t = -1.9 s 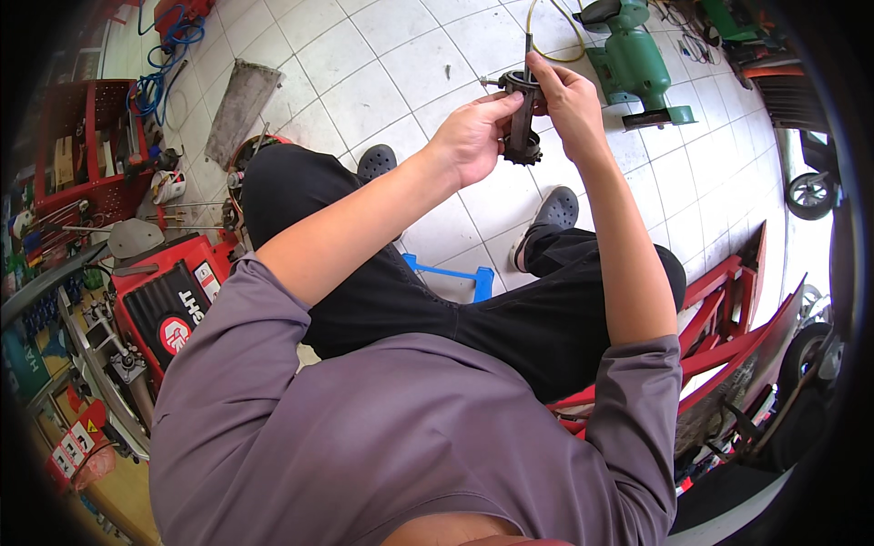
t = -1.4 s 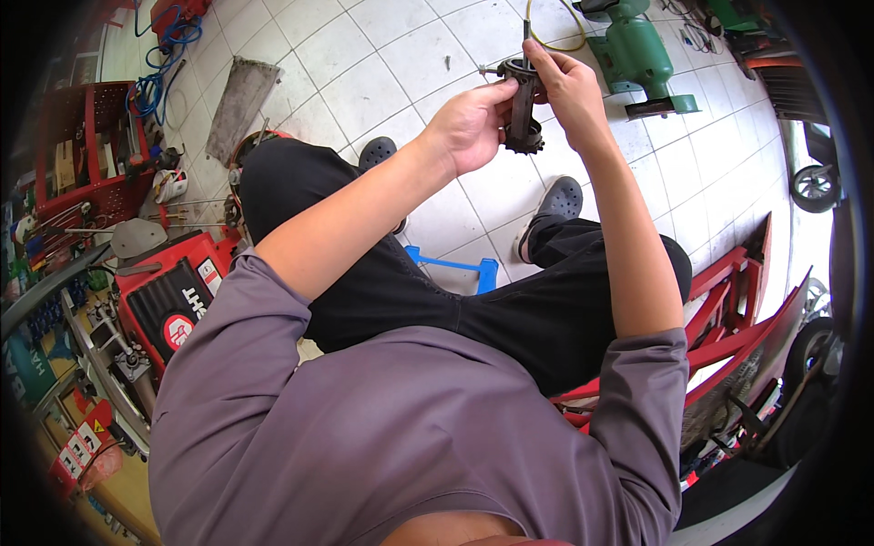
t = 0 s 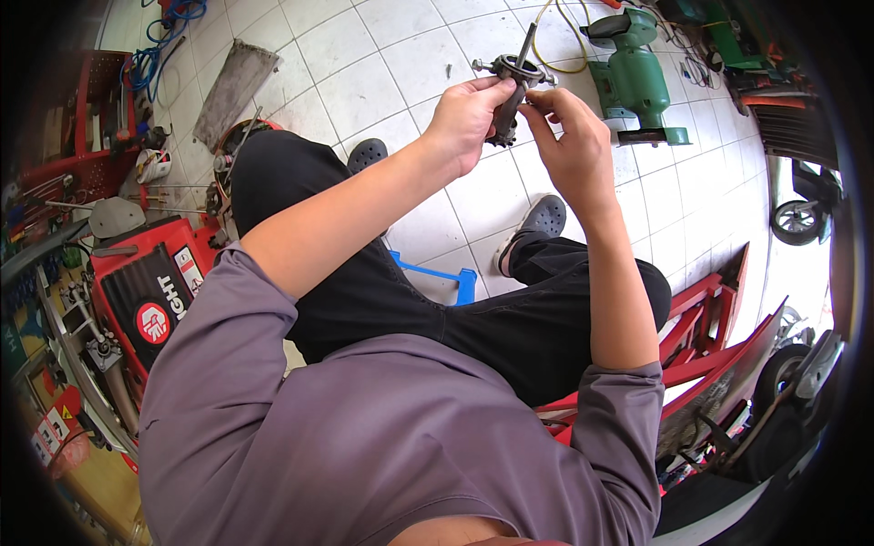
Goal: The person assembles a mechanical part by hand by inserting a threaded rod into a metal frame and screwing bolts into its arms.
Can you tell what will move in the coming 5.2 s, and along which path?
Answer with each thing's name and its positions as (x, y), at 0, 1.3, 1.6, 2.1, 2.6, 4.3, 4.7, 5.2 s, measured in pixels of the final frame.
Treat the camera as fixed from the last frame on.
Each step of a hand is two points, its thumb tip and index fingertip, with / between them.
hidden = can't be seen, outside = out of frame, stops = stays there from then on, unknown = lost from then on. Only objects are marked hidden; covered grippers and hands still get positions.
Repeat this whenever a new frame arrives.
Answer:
right hand: (525, 107)/(537, 99) (523, 109)/(535, 111) (522, 112)/(531, 115) (523, 106)/(543, 125) (515, 111)/(537, 113) (518, 113)/(540, 121) (523, 113)/(538, 113) (525, 109)/(541, 113)

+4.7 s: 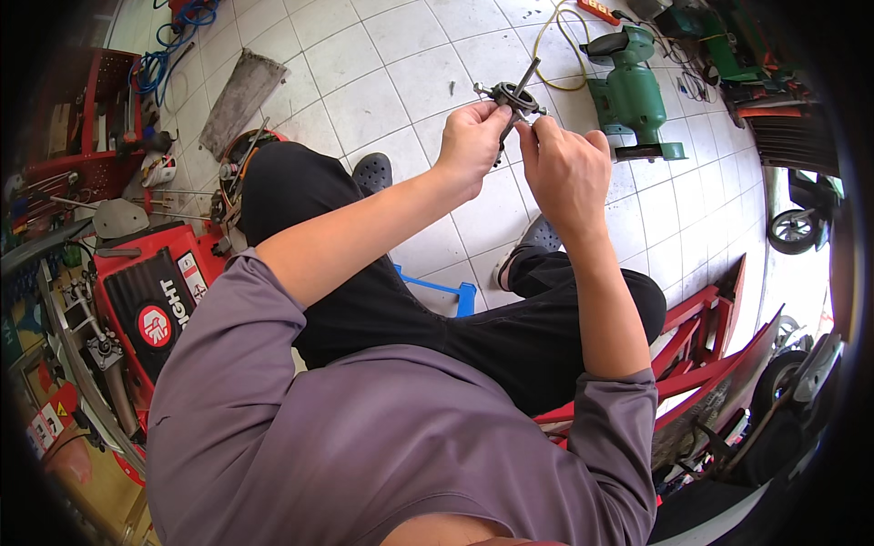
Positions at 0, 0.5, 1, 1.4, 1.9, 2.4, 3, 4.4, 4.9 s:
dark metal ring frame with threaded rod: (512, 104) (514, 106) (512, 103) (517, 105) (516, 103) (521, 103) (519, 103) (545, 102) (541, 105)
left hand: (507, 108)/(517, 113) (510, 109)/(519, 118) (506, 104)/(516, 117) (511, 106)/(521, 118) (514, 109)/(523, 117) (515, 106)/(525, 111) (515, 105)/(526, 112) (533, 102)/(541, 96) (531, 97)/(542, 96)
right hand: (524, 131)/(538, 131) (526, 128)/(542, 131) (531, 131)/(544, 126) (530, 135)/(545, 138) (524, 124)/(541, 132) (517, 127)/(542, 134) (529, 129)/(546, 132) (546, 120)/(563, 86) (549, 111)/(570, 84)

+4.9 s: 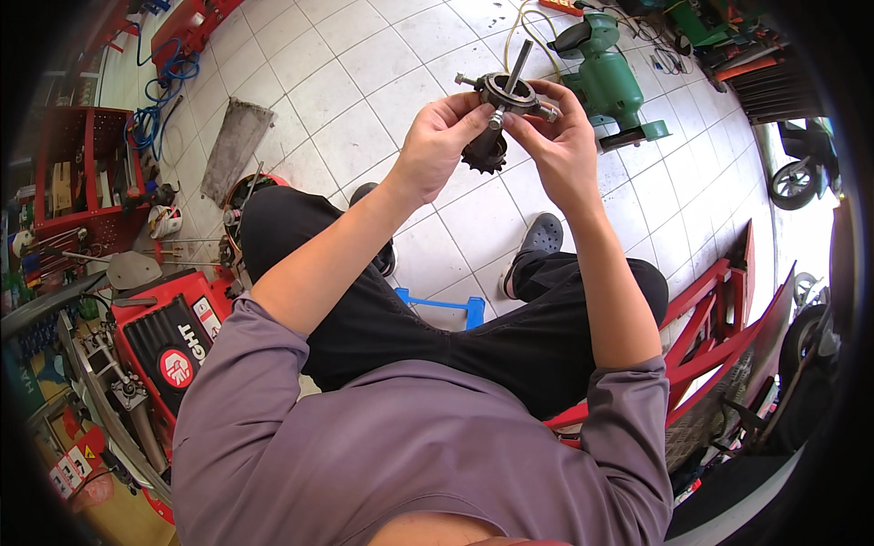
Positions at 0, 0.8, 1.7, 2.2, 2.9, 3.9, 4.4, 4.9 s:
dark metal ring frame with threaded rod: (500, 112) (495, 103) (498, 103) (498, 101) (495, 97) (465, 81) stops
silver hex bolt: (496, 121) (503, 123) (507, 125) (512, 125) (511, 124) (506, 138) (505, 139) (513, 147)
left hand: (487, 106)/(499, 103) (496, 119)/(500, 114) (502, 126)/(504, 123) (501, 123)/(502, 118) (495, 121)/(494, 114) (479, 116)/(479, 103) (479, 124)/(473, 108) (471, 123)/(472, 115)
right hand: (506, 117)/(526, 86) (509, 134)/(513, 120) (510, 142)/(513, 123) (513, 135)/(523, 126) (512, 134)/(532, 146) (490, 159)/(511, 142) (493, 160)/(507, 153) (491, 160)/(507, 154)

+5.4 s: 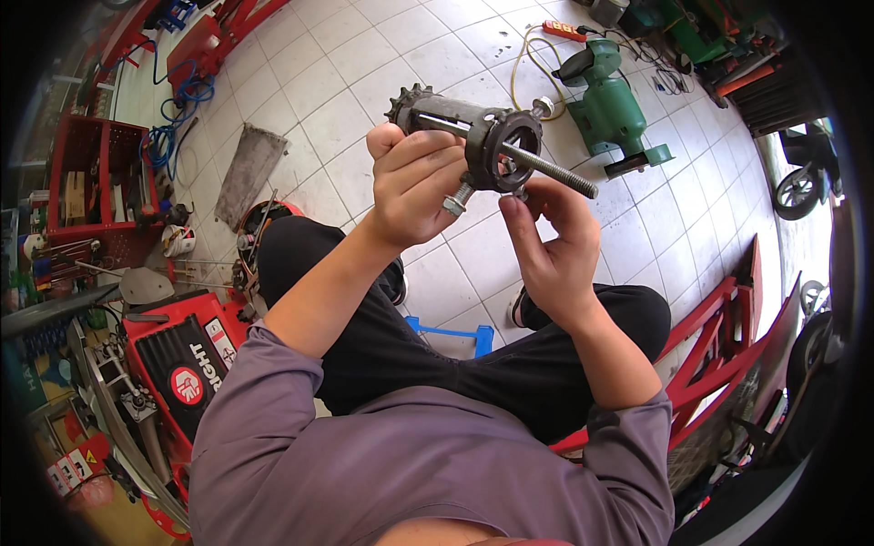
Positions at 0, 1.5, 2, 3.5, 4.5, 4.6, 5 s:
silver hex bolt: (519, 192) (521, 196) (518, 199) (515, 170) (521, 173) stops
left hand: (474, 172)/(467, 164) (470, 172)/(465, 166) (480, 166)/(492, 165) (494, 160)/(492, 147) stops
right hand: (500, 203)/(518, 194) (510, 203)/(510, 187) (519, 212)/(501, 188) (508, 186)/(533, 178) (509, 186)/(528, 177) (505, 190)/(524, 182) (506, 190)/(531, 177)

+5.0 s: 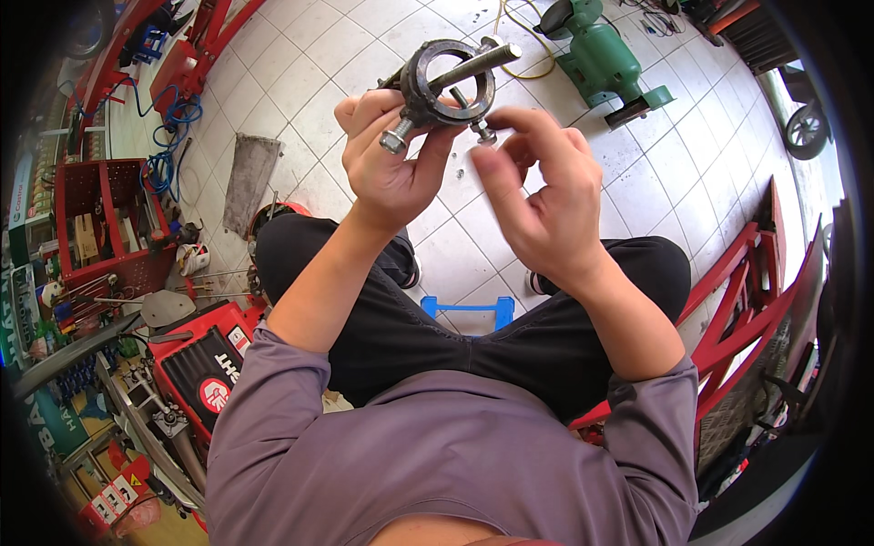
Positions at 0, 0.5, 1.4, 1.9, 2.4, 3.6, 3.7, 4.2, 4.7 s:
right hand: (469, 151)/(497, 132) (467, 147)/(497, 137) (477, 141)/(493, 138) (479, 144)/(493, 140) (479, 146)/(489, 145) (483, 121)/(480, 155) (491, 121)/(484, 153) (486, 119)/(484, 146) (481, 125)/(498, 117)

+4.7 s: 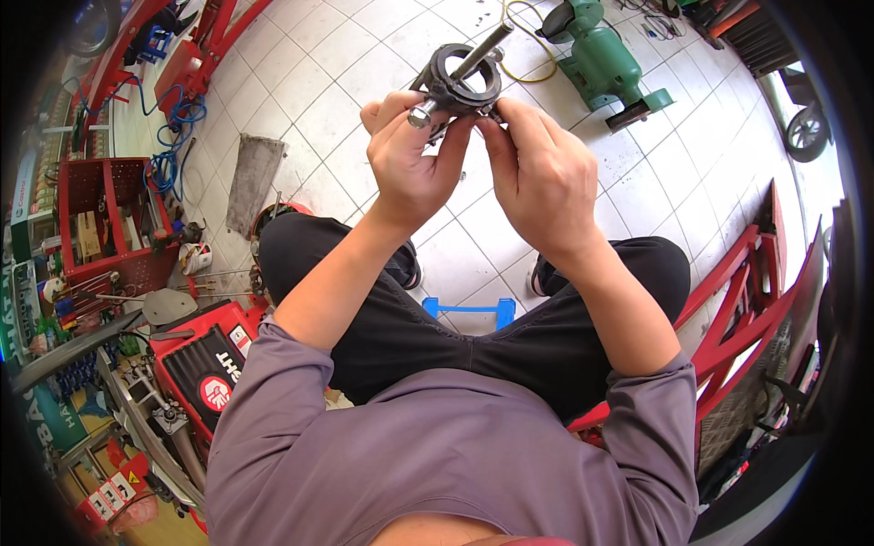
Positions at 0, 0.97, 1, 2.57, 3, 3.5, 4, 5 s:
dark metal ring frame with threaded rod: (455, 85) (464, 88) (465, 89) (476, 159) (479, 186) (475, 214) (487, 190) (476, 191)
silver hex bolt: (490, 116) (504, 118) (505, 120) (525, 142) (527, 167) (532, 194) (534, 187) (537, 173)
left hand: (463, 119)/(460, 113) (472, 124)/(469, 116) (473, 123)/(470, 116) (465, 175)/(452, 147) (472, 189)/(452, 170) (471, 229)/(449, 197) (482, 216)/(462, 180) (465, 198)/(446, 174)
right hand: (482, 124)/(499, 117) (484, 128)/(500, 116) (484, 127)/(500, 116) (525, 146)/(512, 130) (518, 163)/(516, 171) (511, 193)/(517, 182) (543, 159)/(533, 180) (524, 175)/(519, 172)

